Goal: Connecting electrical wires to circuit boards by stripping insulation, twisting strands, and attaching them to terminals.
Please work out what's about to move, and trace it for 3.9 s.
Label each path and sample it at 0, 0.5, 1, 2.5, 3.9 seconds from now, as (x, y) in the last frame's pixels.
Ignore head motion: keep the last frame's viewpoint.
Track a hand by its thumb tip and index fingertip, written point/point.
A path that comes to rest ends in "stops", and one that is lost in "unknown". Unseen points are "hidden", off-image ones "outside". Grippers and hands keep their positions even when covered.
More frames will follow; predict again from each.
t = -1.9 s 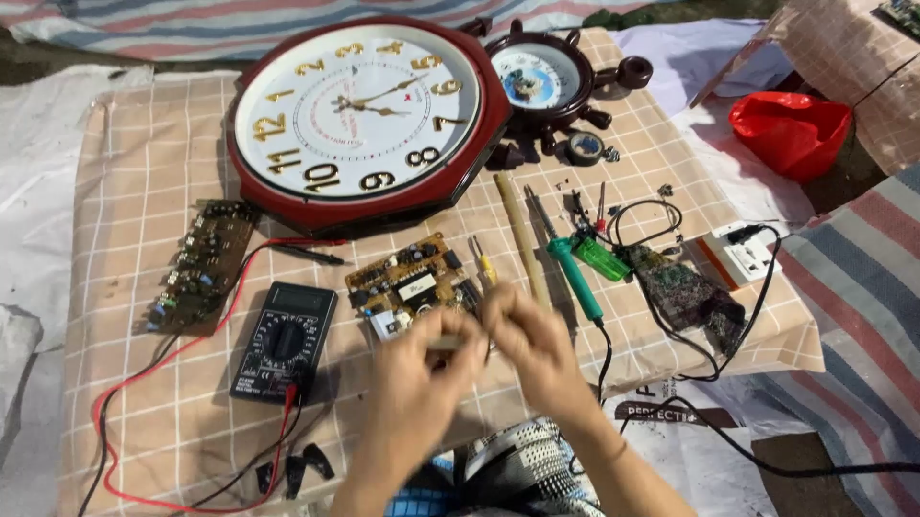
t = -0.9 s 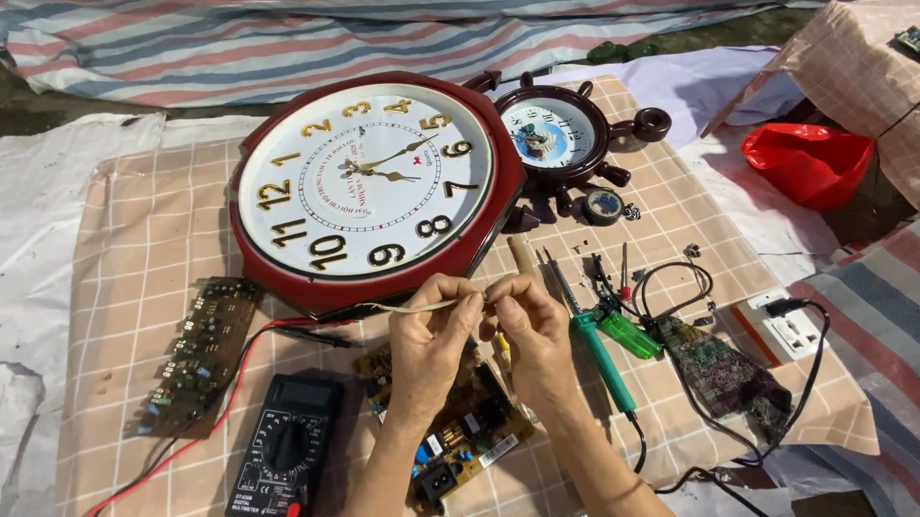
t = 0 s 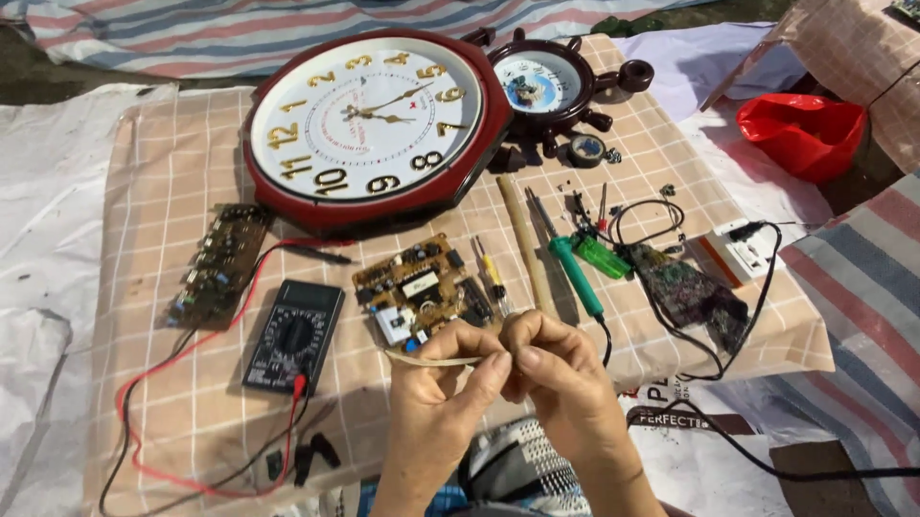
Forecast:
short beige two-core wire: (443, 362) (461, 440) (479, 448) (461, 454) (459, 459)
left hand: (505, 367)/(507, 368) (536, 455)/(536, 447) (547, 467)/(551, 462) (529, 456)/(526, 456) (516, 459)/(517, 453)
right hand: (520, 355)/(516, 352) (557, 433)/(551, 423) (566, 448)/(554, 449) (539, 460)/(546, 440) (535, 447)/(537, 447)

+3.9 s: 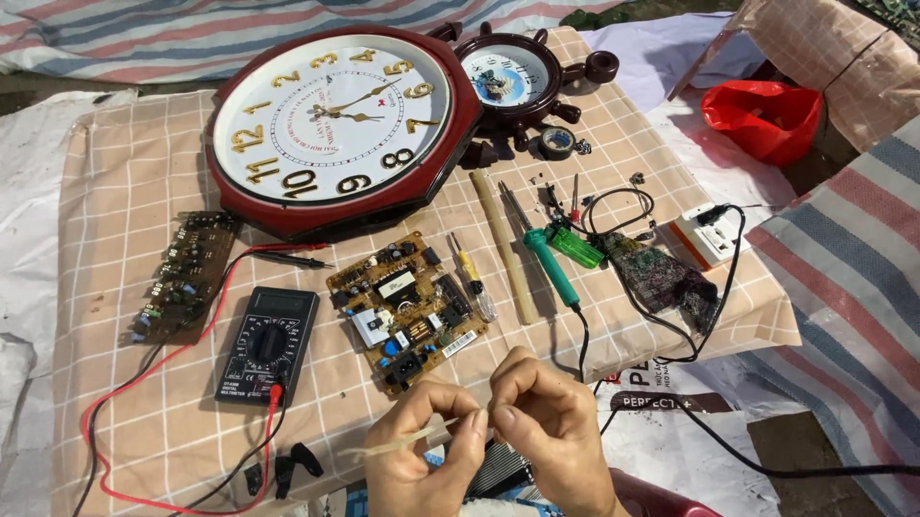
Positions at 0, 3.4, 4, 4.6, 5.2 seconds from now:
short beige two-core wire: (420, 434) (309, 416) (368, 389) (399, 392) (400, 398)
left hand: (479, 431)/(479, 424) (396, 379)/(394, 377) (439, 365)/(439, 366) (449, 367)/(445, 371) (447, 375)/(444, 377)
right hand: (496, 416)/(498, 416) (634, 494)/(625, 504) (486, 328)/(470, 319) (458, 356)/(457, 355) (452, 360)/(458, 368)

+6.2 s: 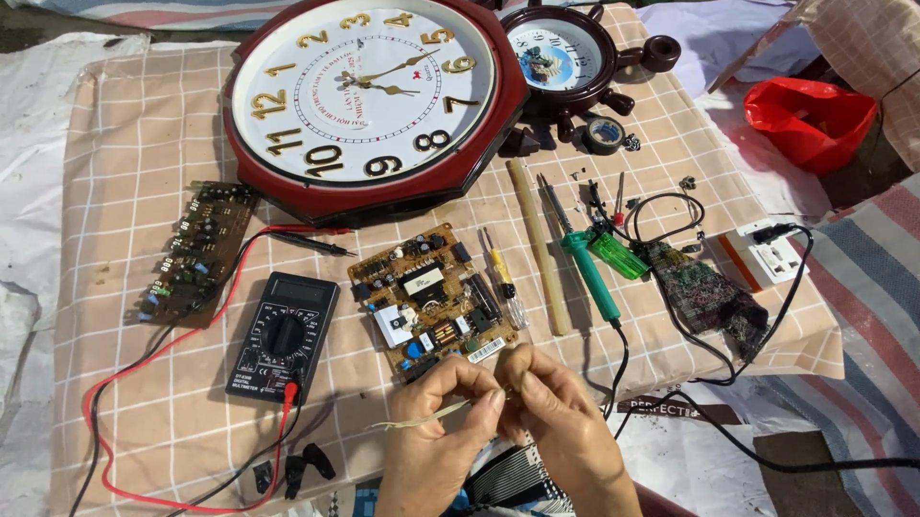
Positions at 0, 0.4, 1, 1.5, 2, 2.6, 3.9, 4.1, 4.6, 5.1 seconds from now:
short beige two-core wire: (436, 415) (440, 421) (444, 415) (446, 418) (447, 421) (449, 420) (450, 433) (453, 438) (444, 430) (433, 428)
left hand: (499, 407)/(497, 410) (496, 409)/(493, 411) (507, 416)/(506, 419) (504, 430)/(508, 420) (514, 432)/(517, 424) (513, 431)/(514, 424) (509, 422)/(501, 423) (511, 426)/(504, 427) (503, 411)/(498, 413) (496, 403)/(492, 413)
right hand: (519, 380)/(510, 389) (507, 396)/(505, 393) (520, 388)/(515, 382) (517, 421)/(517, 413) (522, 421)/(526, 414) (523, 417)/(525, 418) (516, 407)/(513, 409) (522, 406)/(515, 417) (520, 394)/(513, 396) (508, 404)/(511, 398)

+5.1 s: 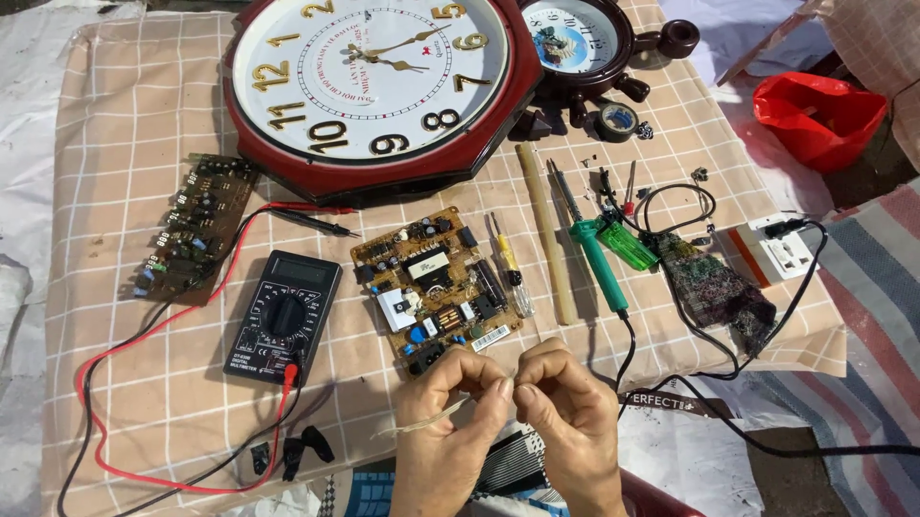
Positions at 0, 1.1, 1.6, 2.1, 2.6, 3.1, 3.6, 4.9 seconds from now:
short beige two-core wire: (440, 415) (367, 422) (350, 421) (367, 418) (409, 430) (415, 426) (391, 422) (354, 426)
left hand: (506, 392)/(501, 402) (447, 377)/(448, 380) (431, 375)/(431, 372) (446, 372)/(446, 373) (490, 390)/(489, 398) (476, 383)/(475, 379) (444, 384)/(441, 378) (408, 374)/(404, 366)
right hand: (516, 393)/(520, 388) (714, 508)/(720, 513) unknown

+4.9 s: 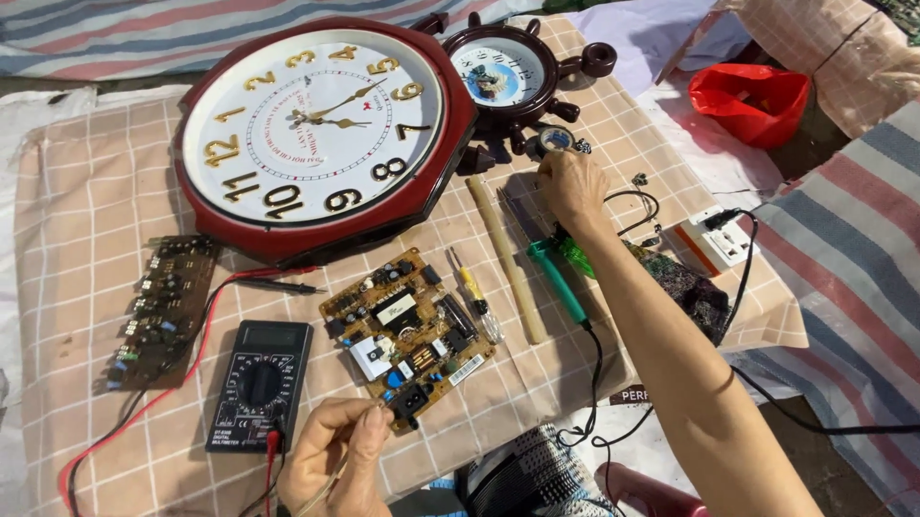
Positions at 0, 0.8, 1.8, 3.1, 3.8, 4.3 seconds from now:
short beige two-core wire: (329, 483) (336, 495) outside (433, 515) (431, 511) (424, 515)
left hand: (377, 420)/(374, 412) (400, 420)/(400, 411) (461, 444)/(456, 441) (479, 445)/(472, 440) (478, 449)/(474, 447) (502, 455)/(498, 459)
right hand: (555, 172)/(547, 173) (549, 196)/(547, 188) (482, 413)/(474, 408) (484, 426)/(492, 426) (511, 437)/(513, 431) (540, 414)/(542, 416)

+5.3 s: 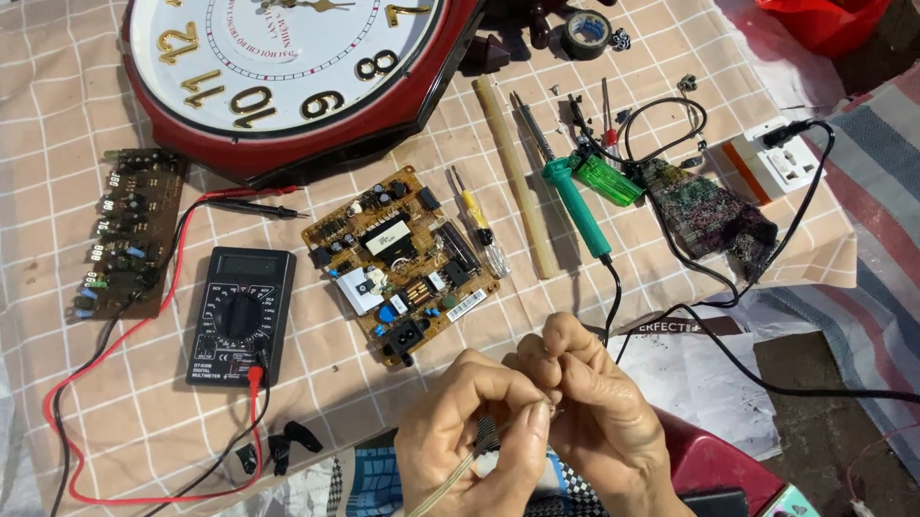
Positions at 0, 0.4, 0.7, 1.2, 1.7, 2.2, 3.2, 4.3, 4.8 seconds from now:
short beige two-core wire: (463, 468) (475, 465) (490, 466) (496, 464) (492, 461) (486, 464) (465, 454) (458, 446) (458, 445)
left hand: (543, 417)/(538, 418) (548, 421)/(546, 420) (557, 425)/(550, 424) (558, 432)/(552, 432) (550, 431)/(545, 430) (552, 437)/(538, 440) (540, 438)/(533, 438) (524, 441)/(524, 440) (521, 441)/(518, 440)
right hand: (567, 371)/(563, 353) (565, 373)/(565, 373) (569, 378)/(571, 379) (572, 383)/(574, 389) (568, 389)/(574, 400) (572, 398)/(575, 410) (568, 387)/(586, 357) (565, 397)/(597, 384) (561, 405)/(593, 397)

